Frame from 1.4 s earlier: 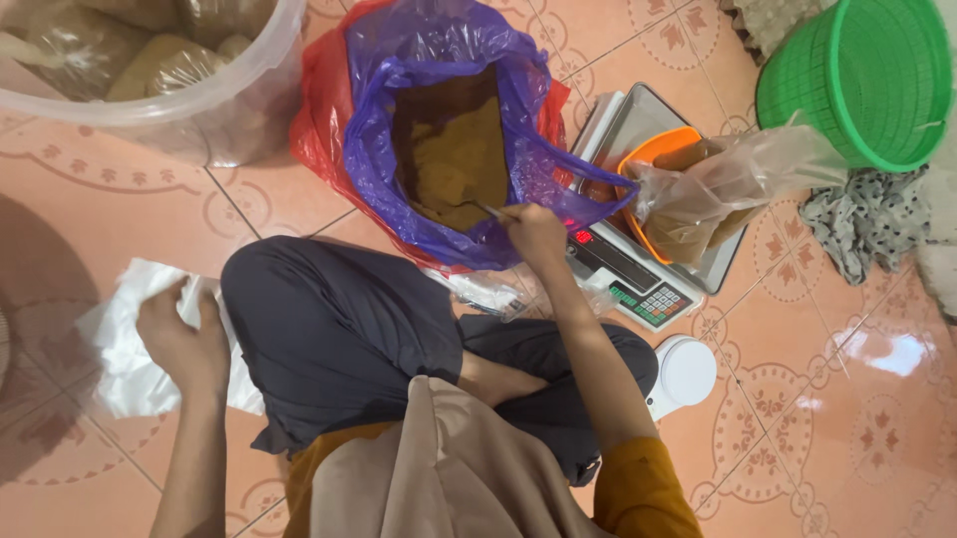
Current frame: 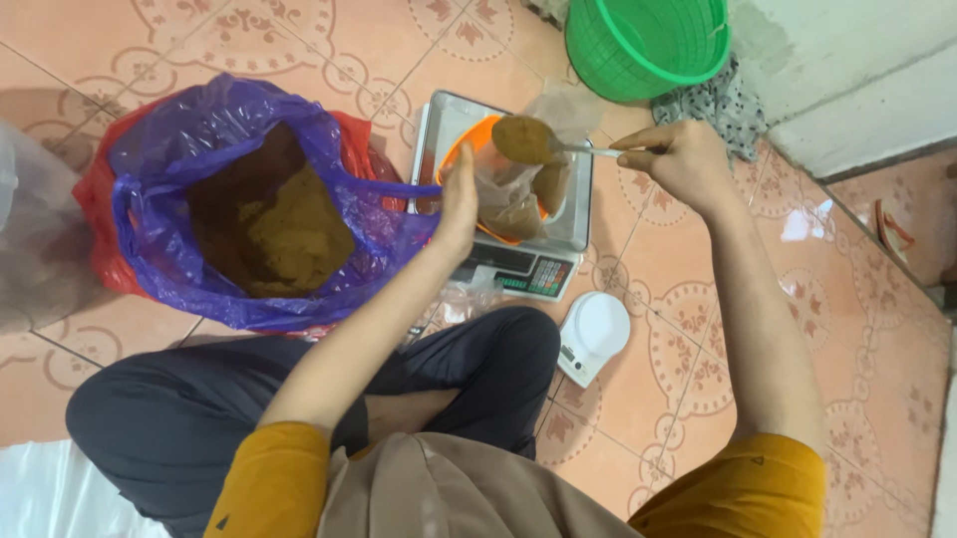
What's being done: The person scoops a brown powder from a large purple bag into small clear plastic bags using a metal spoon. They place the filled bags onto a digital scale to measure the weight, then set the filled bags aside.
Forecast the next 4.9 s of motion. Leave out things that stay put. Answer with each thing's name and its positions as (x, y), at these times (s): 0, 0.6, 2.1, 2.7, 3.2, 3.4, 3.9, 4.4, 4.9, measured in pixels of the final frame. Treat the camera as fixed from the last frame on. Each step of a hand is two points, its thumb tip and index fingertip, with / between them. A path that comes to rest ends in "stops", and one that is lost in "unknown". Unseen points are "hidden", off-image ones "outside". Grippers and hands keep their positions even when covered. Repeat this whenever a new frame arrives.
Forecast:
metal spoon: (559, 146) (557, 154) (564, 147) (548, 147) (392, 199) (531, 137) (537, 153) (530, 166) (554, 168)
clear plastic bag of brown powder: (523, 179) (526, 183) (510, 170) (494, 167) (494, 167) (494, 167) (515, 162) (511, 162) (518, 165)
left hand: (466, 151)/(474, 148) (472, 169)/(476, 164) (464, 157)/(458, 149) (365, 177)/(360, 168) (285, 263)/(282, 258) (335, 256)/(331, 247) (475, 202)/(473, 186) (476, 203)/(476, 186) (467, 199)/(470, 182)
right hand: (625, 161)/(620, 146) (623, 162)/(620, 146) (612, 191)/(615, 192) (598, 194)/(598, 193) (447, 220)/(453, 206) (594, 167)/(593, 149) (570, 158)/(580, 152) (552, 172)/(552, 166) (625, 170)/(617, 161)

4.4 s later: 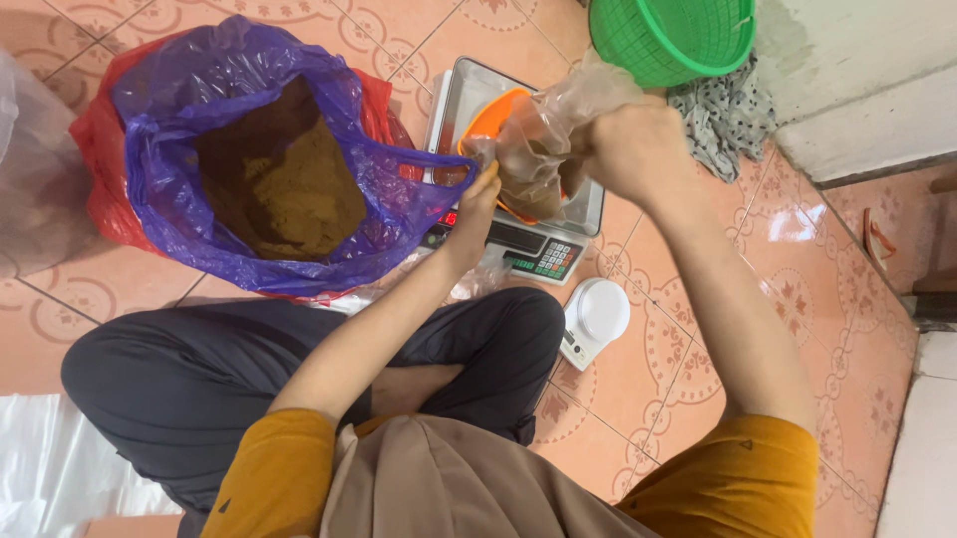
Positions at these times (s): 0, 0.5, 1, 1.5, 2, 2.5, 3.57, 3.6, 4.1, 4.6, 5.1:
metal spoon: (565, 152) (589, 157) (511, 140) (339, 210) (332, 233) (338, 229) (338, 212) (342, 212) (355, 228) (501, 175) (545, 149)
empty clear plastic bag: hidden hidden hidden hidden outside outside (274, 373) (282, 387) (308, 397) (289, 372) (293, 360)
left hand: (496, 184)/(497, 166) (490, 179)/(492, 161) (237, 223)/(235, 198) (138, 489)/(101, 475) (29, 500)/(28, 497) outside (233, 408)/(236, 386) (239, 418)/(246, 401) (261, 407)/(274, 407) (237, 374)/(255, 386) (252, 373)/(270, 385)
right hand: (588, 162)/(589, 155) (665, 167)/(656, 158) (587, 166)/(588, 151) (371, 234)/(371, 227) (366, 262)/(362, 247) (367, 261)/(367, 246) (389, 267)/(388, 257) (393, 264)/(394, 255) (391, 268)/(393, 271) (554, 241)/(543, 227) (610, 152)/(621, 164)

